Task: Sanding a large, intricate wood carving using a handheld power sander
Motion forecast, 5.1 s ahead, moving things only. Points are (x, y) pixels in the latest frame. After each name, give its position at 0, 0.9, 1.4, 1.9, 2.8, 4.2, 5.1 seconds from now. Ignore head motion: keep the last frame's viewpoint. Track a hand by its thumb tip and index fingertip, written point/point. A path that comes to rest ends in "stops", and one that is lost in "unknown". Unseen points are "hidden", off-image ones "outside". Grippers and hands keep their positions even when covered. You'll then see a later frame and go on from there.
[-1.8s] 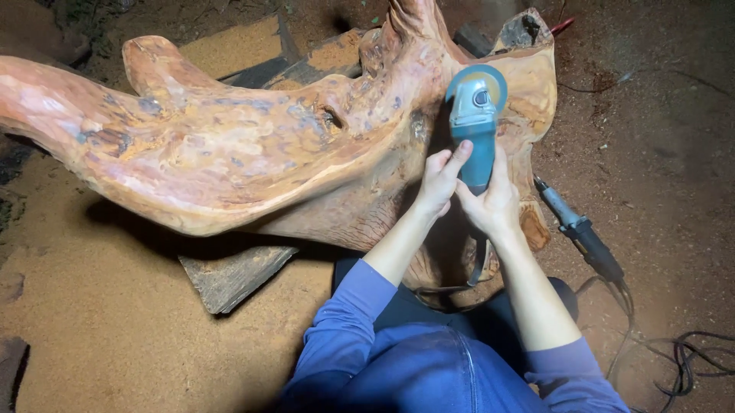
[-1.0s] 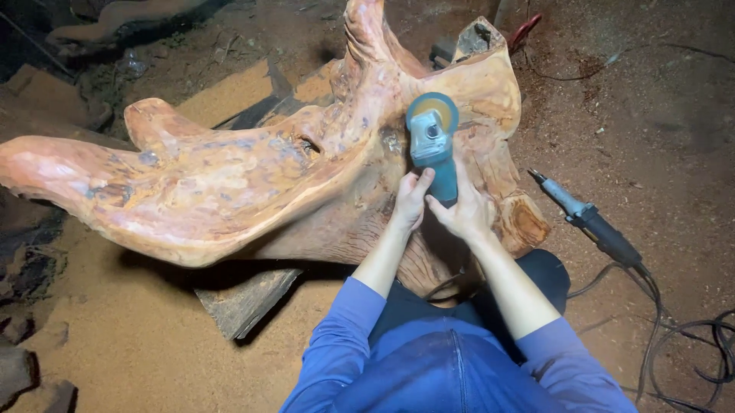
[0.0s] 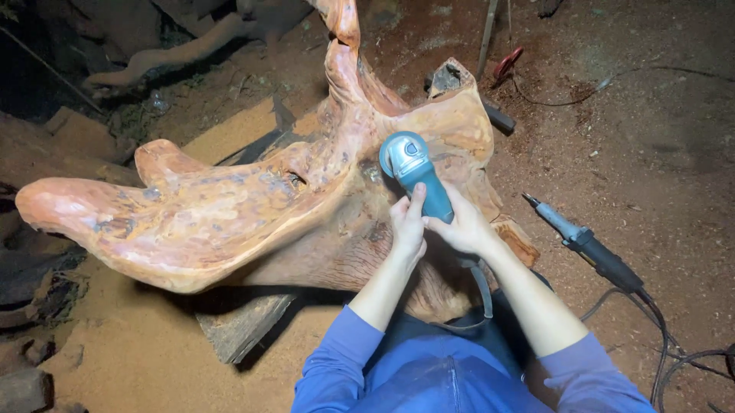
teal angle grinder with sanding disc: (421, 184) (446, 192) (451, 187) (445, 197) (440, 204) (448, 202) (443, 194)
left hand: (422, 180)/(427, 199) (451, 194)/(450, 200) (457, 197)/(449, 207) (447, 207)/(444, 209) (446, 211)/(446, 211) (455, 215)/(448, 216) (445, 208)/(445, 216)
right hand: (416, 216)/(429, 174) (443, 229)/(453, 202) (438, 224)/(454, 205) (438, 232)/(456, 210) (445, 240)/(462, 213) (435, 235)/(455, 217) (429, 229)/(448, 208)

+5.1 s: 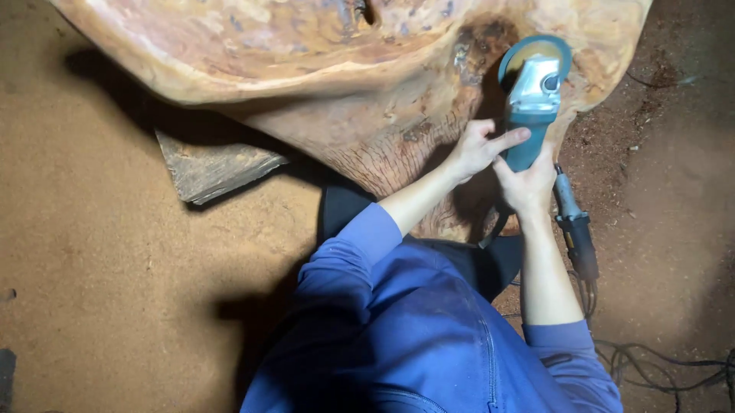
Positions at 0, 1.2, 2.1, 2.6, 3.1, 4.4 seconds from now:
teal angle grinder with sanding disc: (529, 119) (497, 112) (503, 125) (518, 134) (499, 151) (558, 128)
left hand: (519, 137)/(508, 145) (498, 119)/(504, 124) (501, 136)/(483, 150) (520, 146)/(507, 154) (504, 166)/(488, 173) (561, 146)/(542, 149)
right hand: (493, 152)/(526, 138) (475, 155)/(512, 147) (473, 163)/(509, 147) (481, 168)/(513, 159) (467, 184)/(504, 166) (516, 158)/(531, 156)

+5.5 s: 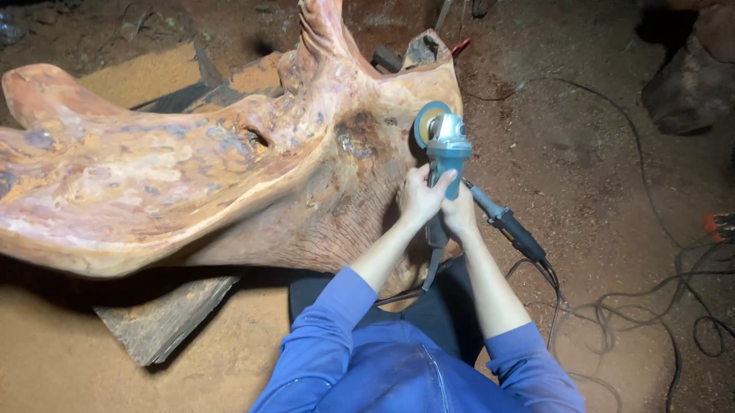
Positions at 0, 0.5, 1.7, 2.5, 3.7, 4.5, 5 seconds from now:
teal angle grinder with sanding disc: (446, 161) (428, 184) (378, 178) (377, 182) (373, 210) (366, 200) (373, 213)
left hand: (454, 176)/(440, 181) (431, 198)/(422, 207) (378, 209)/(367, 192) (388, 226)/(361, 192) (386, 241)/(357, 218) (372, 213)/(359, 209) (379, 226)/(370, 227)
right hand: (429, 192)/(438, 186) (409, 215)/(424, 206) (372, 217)/(397, 160) (369, 212)/(398, 159) (359, 245)/(397, 194) (356, 227)/(392, 180) (362, 237)/(398, 194)

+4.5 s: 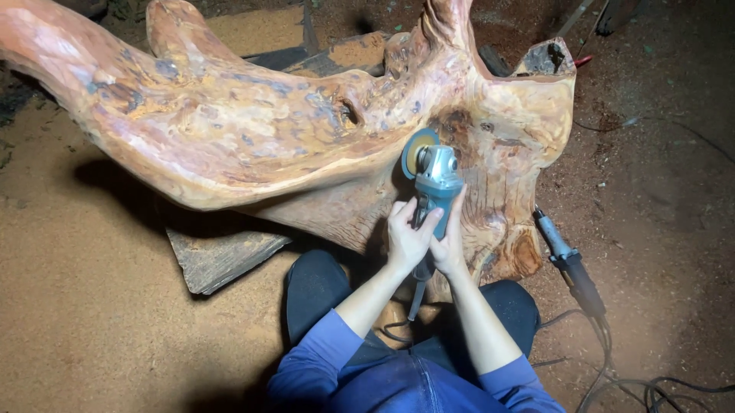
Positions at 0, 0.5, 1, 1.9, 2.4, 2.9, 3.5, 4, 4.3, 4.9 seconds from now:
teal angle grinder with sanding disc: (436, 197) (439, 212) (428, 207) (445, 204) (455, 190) (462, 170) (455, 173) (455, 176) (481, 192) (453, 180)
left hand: (439, 212)/(426, 205) (441, 226)/(430, 225) (429, 225)/(415, 212) (448, 217)/(438, 221) (460, 208)/(438, 195) (467, 201)/(441, 175) (468, 204)/(439, 178) (468, 215)/(437, 182) (465, 273)/(433, 213) (470, 257)/(437, 218)
right hand: (419, 222)/(469, 184) (422, 232)/(470, 199) (401, 223)/(458, 200) (428, 227)/(475, 194) (448, 206)/(477, 169) (446, 197)/(495, 153) (445, 202)/(490, 160) (444, 201)/(483, 162) (449, 220)/(504, 171) (459, 178)/(485, 147)

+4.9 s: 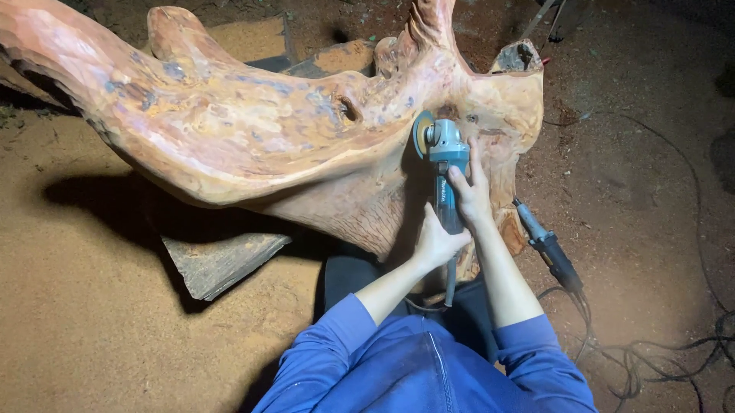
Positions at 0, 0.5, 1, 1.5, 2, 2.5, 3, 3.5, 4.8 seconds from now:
teal angle grinder with sanding disc: (449, 168) (460, 147) (452, 185) (451, 171) (455, 210) (452, 196) (458, 199) (451, 195) (448, 195)
left hand: (471, 236)/(436, 205) (475, 216)/(457, 203) (488, 239)/(472, 231) (479, 224)/(465, 214) (492, 260)/(480, 250) (479, 247)/(471, 236) (479, 251)/(469, 240) (474, 245)/(464, 237) (468, 248)/(459, 237)
right hand: (454, 165)/(475, 137) (471, 139)/(489, 114) (455, 168)/(464, 152) (460, 154)/(470, 139) (457, 189)/(469, 175) (454, 180)/(466, 163) (459, 185)/(474, 167) (457, 179)/(465, 166) (449, 186)/(463, 169)

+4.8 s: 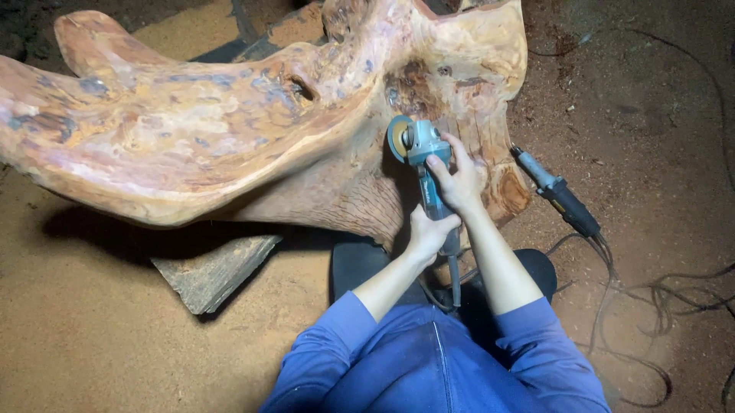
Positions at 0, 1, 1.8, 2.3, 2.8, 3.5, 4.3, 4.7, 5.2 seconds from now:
teal angle grinder with sanding disc: (430, 168) (403, 178) (400, 180) (396, 175) (389, 175) (386, 176) (390, 174) (393, 176) (398, 157)
left hand: (460, 221)/(449, 210) (427, 230)/(414, 206) (421, 230)/(412, 212) (407, 222)/(395, 197) (395, 218)/(388, 195) (399, 221)/(391, 202) (402, 222)/(391, 201) (403, 220)/(397, 204) (421, 212)/(406, 190)
right hand: (429, 158)/(442, 135) (401, 178)/(424, 151) (397, 178)/(422, 153) (399, 176)/(423, 153) (390, 181)/(416, 153) (387, 186)/(411, 154) (390, 182)/(412, 153) (390, 181)/(415, 151) (400, 164)/(424, 135)

